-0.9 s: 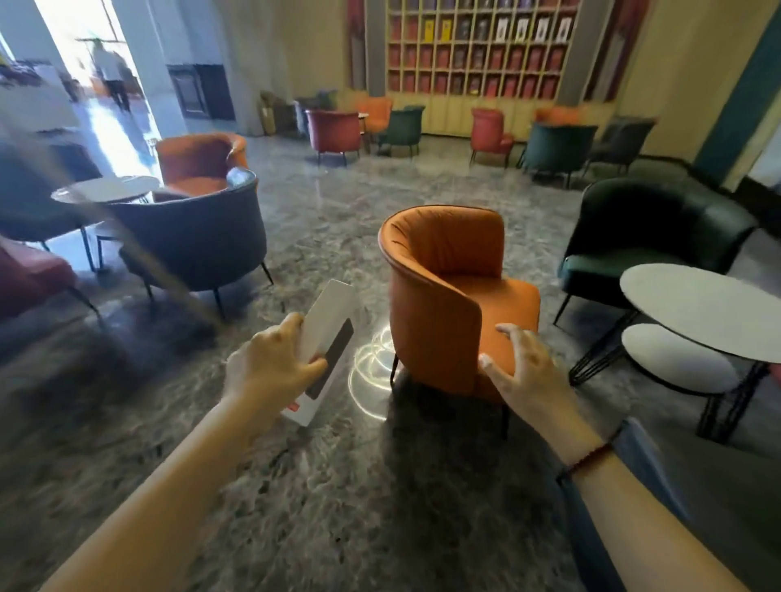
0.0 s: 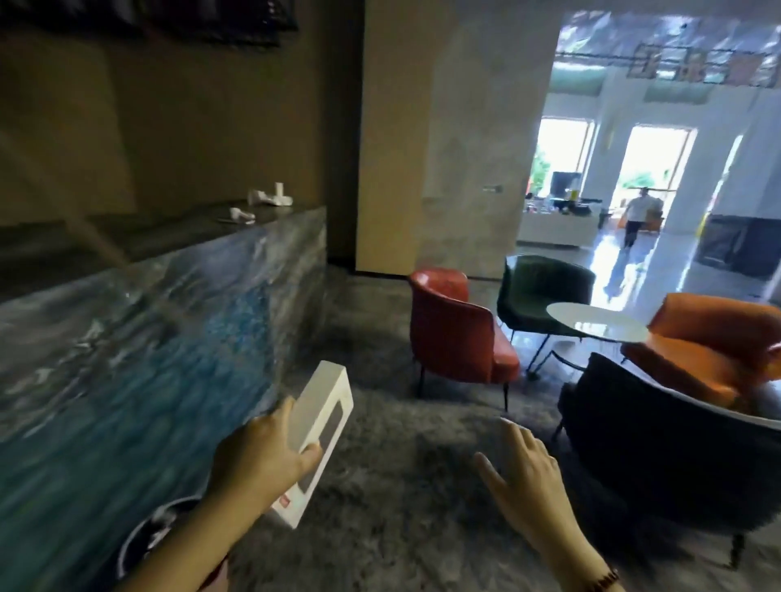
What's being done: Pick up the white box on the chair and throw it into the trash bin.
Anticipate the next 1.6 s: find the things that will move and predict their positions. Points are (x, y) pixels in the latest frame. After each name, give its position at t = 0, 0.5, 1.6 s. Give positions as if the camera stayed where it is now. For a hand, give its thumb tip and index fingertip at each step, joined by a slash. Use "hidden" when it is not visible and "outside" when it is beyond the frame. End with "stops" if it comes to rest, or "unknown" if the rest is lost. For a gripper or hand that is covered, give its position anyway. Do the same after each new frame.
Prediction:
white box: (312, 439) (220, 348) (162, 489)
left hand: (321, 432)/(300, 403) (222, 347)/(198, 342) (137, 490)/(119, 488)
right hand: (470, 457)/(485, 425) (287, 320)/(291, 297) (172, 477)/(160, 468)

